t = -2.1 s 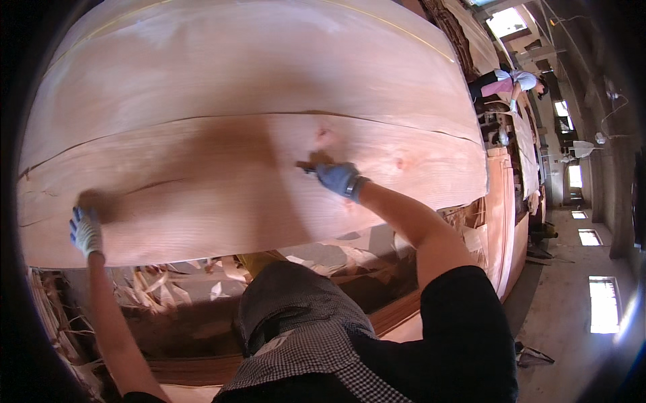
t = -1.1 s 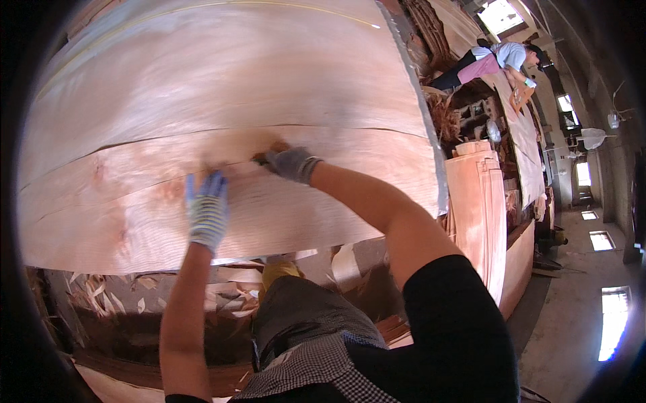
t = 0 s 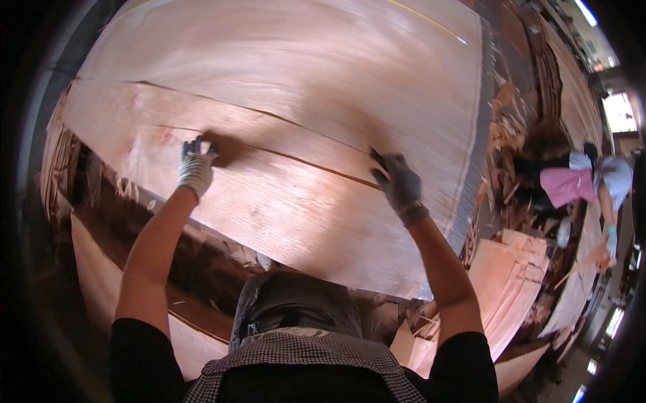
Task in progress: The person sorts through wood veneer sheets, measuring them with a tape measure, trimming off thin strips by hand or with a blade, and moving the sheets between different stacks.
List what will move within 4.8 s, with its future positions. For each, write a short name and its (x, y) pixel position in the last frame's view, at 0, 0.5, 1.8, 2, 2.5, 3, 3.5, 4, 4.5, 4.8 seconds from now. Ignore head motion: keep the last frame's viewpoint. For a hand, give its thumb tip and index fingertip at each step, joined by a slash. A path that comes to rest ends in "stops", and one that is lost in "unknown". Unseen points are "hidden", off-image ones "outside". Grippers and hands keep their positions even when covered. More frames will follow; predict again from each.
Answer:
small dark knife: (378, 158) (299, 71) (107, 36) hidden hidden (258, 225) (451, 250) (434, 222) (367, 203) (316, 162)
long narrow veneer strip: (247, 126) (258, 97) (232, 97) stops
white perforated tape strip: hidden hidden hidden hidden hidden (232, 203) (348, 237) (403, 250) (352, 199) (296, 163)
right hand: (376, 171)/(381, 160) (304, 79)/(313, 75) (101, 48)/(108, 41) unknown

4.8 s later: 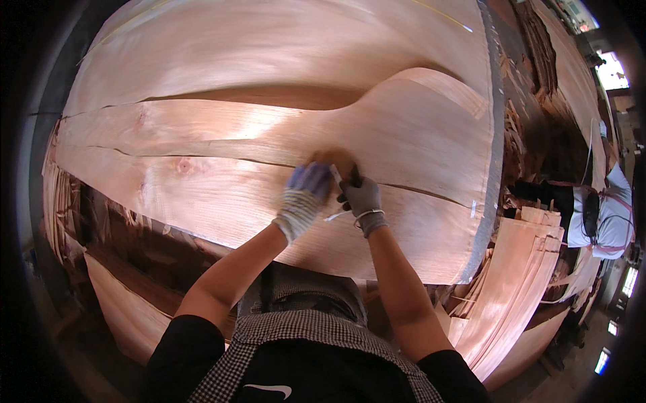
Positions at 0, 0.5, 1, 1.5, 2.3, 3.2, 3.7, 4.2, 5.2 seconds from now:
small dark knife: (355, 176) (348, 179) (203, 151) (181, 151) (147, 177) (153, 184) hidden hidden (85, 141)
long narrow veneer strip: (247, 121) (247, 121) (247, 121) (247, 121) (216, 110) (187, 39) (188, 45) stops
white perforated tape strip: (336, 181) (332, 174) (187, 166) (165, 151) (108, 149) stops
left hand: (328, 195)/(334, 178) (281, 229)/(292, 220) (186, 173)/(187, 157) (149, 202)/(154, 193) (109, 119)/(109, 105) (110, 71)/(108, 53) unknown
right hand: (343, 181)/(344, 183) (338, 194)/(340, 186) (193, 158)/(200, 163) (176, 157)/(180, 157) (143, 179)/(149, 184) (148, 185)/(153, 183) unknown

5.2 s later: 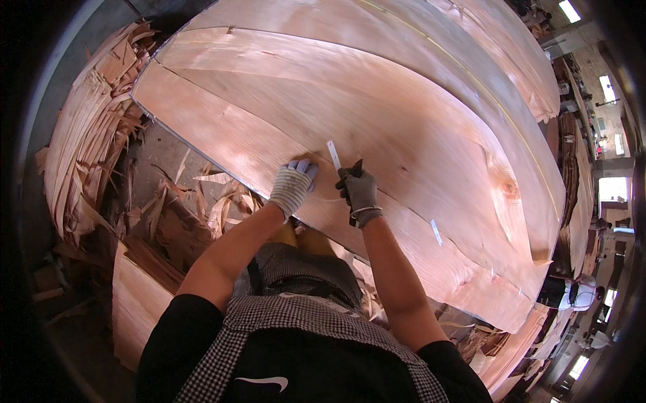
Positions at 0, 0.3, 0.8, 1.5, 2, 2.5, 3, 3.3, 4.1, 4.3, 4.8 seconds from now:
small dark knife: (356, 169) (346, 176) (311, 143) (248, 124) (222, 117) (172, 59) (176, 106) (226, 116) (290, 74) (277, 17) (67, 50)
long narrow veneer strip: (404, 86) (404, 86) (404, 86) (404, 86) (253, 34) (245, 15) (245, 15) (288, 33) (151, 26) (130, 48) hidden
white perforated tape strip: (334, 157) (332, 174) (290, 141) (227, 99) (219, 92) (160, 51) (155, 64) (158, 59) stops
left hand: (313, 181)/(315, 165) (318, 186)/(330, 166) (243, 178)/(254, 172) (224, 125)/(235, 117) (205, 36)/(213, 25) (148, 93)/(156, 89) (162, 62)/(170, 55) (186, 31)/(185, 34) unknown
right hand: (344, 172)/(343, 177) (334, 179)/(334, 184) (298, 144)/(300, 151) (240, 124)/(244, 132) (213, 119)/(217, 120) (164, 61)/(165, 66) (172, 102)/(180, 108) (222, 113)/(223, 117) (313, 56)/(300, 63) outside/(284, 5) unknown

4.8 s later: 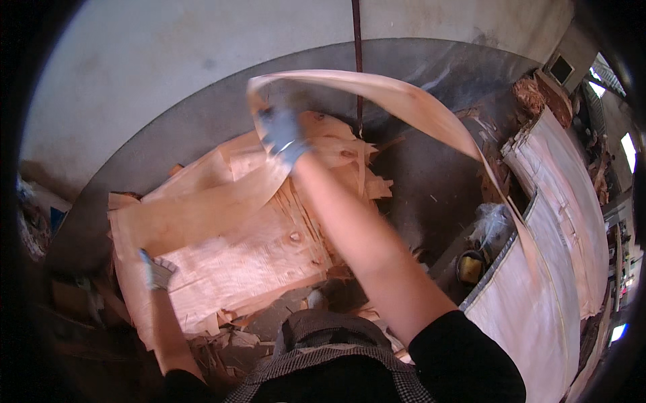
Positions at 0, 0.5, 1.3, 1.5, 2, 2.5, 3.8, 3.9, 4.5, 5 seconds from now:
small dark knife: (268, 121) (432, 263) hidden hidden hidden hidden hidden hidden hidden (520, 210)
large veneer sheet: (535, 292) (535, 292) (535, 292) (535, 292) (535, 292) (535, 292) (553, 290) (560, 278) (557, 286) (549, 303)
long narrow veneer strip: (273, 86) (320, 76) hidden hidden hidden hidden hidden hidden hidden hidden
long bamboo stick: (557, 289) (557, 289) (557, 289) (557, 289) (555, 291) (542, 236) (548, 216) (550, 229) (518, 227) (536, 236)
left hand: (139, 247)/(155, 255) (259, 186)/(273, 195) (414, 174)/(411, 173) (487, 194)/(496, 186) (478, 240)/(474, 241) (539, 221)/(541, 223) (562, 228)/(557, 229) (579, 214)/(575, 219) (539, 200)/(536, 201) (532, 213)/(530, 215)
right hand: (263, 118)/(266, 122) (432, 249)/(430, 247) (481, 299)/(482, 299) (488, 295)/(489, 294) (501, 270)/(499, 277) (476, 229)/(476, 237) (490, 180)/(486, 184) (488, 181)/(483, 186) (505, 207)/(501, 205) (530, 228)/(527, 224)

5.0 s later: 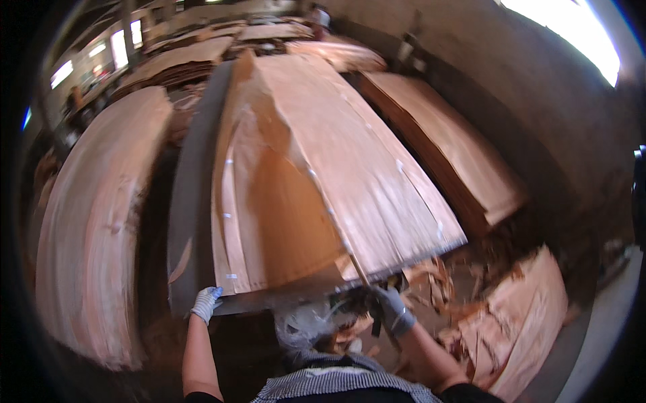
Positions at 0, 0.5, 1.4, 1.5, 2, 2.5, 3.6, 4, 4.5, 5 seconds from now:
small dark knife: (376, 317) (478, 265) (541, 198) (539, 197) (532, 194) (531, 190) hidden hidden (506, 196) (501, 203)
large veneer sheet: (308, 171) (360, 165) (438, 159) (440, 157) (441, 167) (446, 166) (431, 167) (427, 167) (431, 192) (432, 207)
long bamboo stick: (358, 268) (462, 237) hidden hidden hidden hidden hidden hidden hidden hidden
left hand: (219, 287)/(218, 288) (333, 249)/(330, 252) (480, 212)/(478, 217) (478, 209)/(476, 214) (474, 218)/(475, 229) (455, 234)/(455, 234) (458, 235)/(454, 232) (450, 221)/(447, 222) (457, 221)/(454, 227) (455, 226)/(453, 230)
right hand: (371, 285)/(365, 293) (473, 243)/(468, 249) (537, 197)/(536, 199) (534, 196)/(534, 198) (528, 193)/(527, 195) (527, 190)/(527, 191) (509, 194)/(509, 194) (503, 188)/(503, 189) (504, 194)/(503, 195) (500, 202)/(499, 202)

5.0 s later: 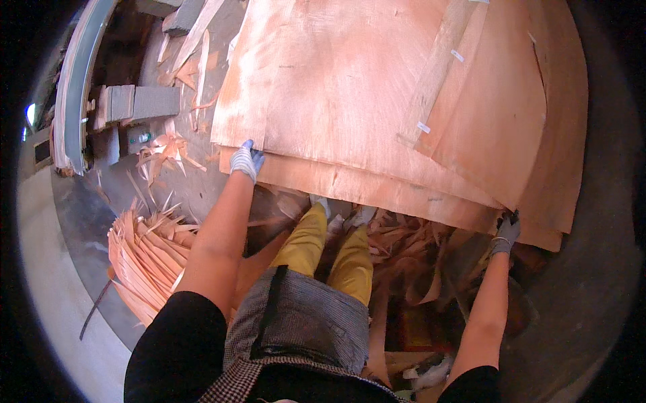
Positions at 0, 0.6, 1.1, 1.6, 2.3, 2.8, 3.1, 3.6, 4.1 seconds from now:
small dark knife: (510, 218) hidden hidden hidden hidden hidden hidden (94, 188) (88, 164)
large veneer sheet: (378, 71) (390, 64) (436, 28) (472, 30) outside stops
long bamboo stick: hidden (503, 228) (459, 215) (523, 245) (622, 127) hidden hidden (45, 152) (54, 126)
left hand: (251, 139)/(255, 141) (252, 140)/(259, 145) (370, 177)/(372, 165) (367, 180)/(364, 165) (395, 238)/(386, 224) (349, 278)/(347, 268) (235, 285)/(242, 278) (97, 256)/(106, 248) (97, 246)/(102, 239)
right hand: (509, 214)/(512, 210) (487, 242)/(501, 235) (436, 254)/(444, 245) (513, 267)/(515, 266) (543, 314)/(547, 311) (560, 255)/(553, 265) (351, 225)/(356, 222) (78, 170)/(84, 165) (76, 145)/(81, 143)

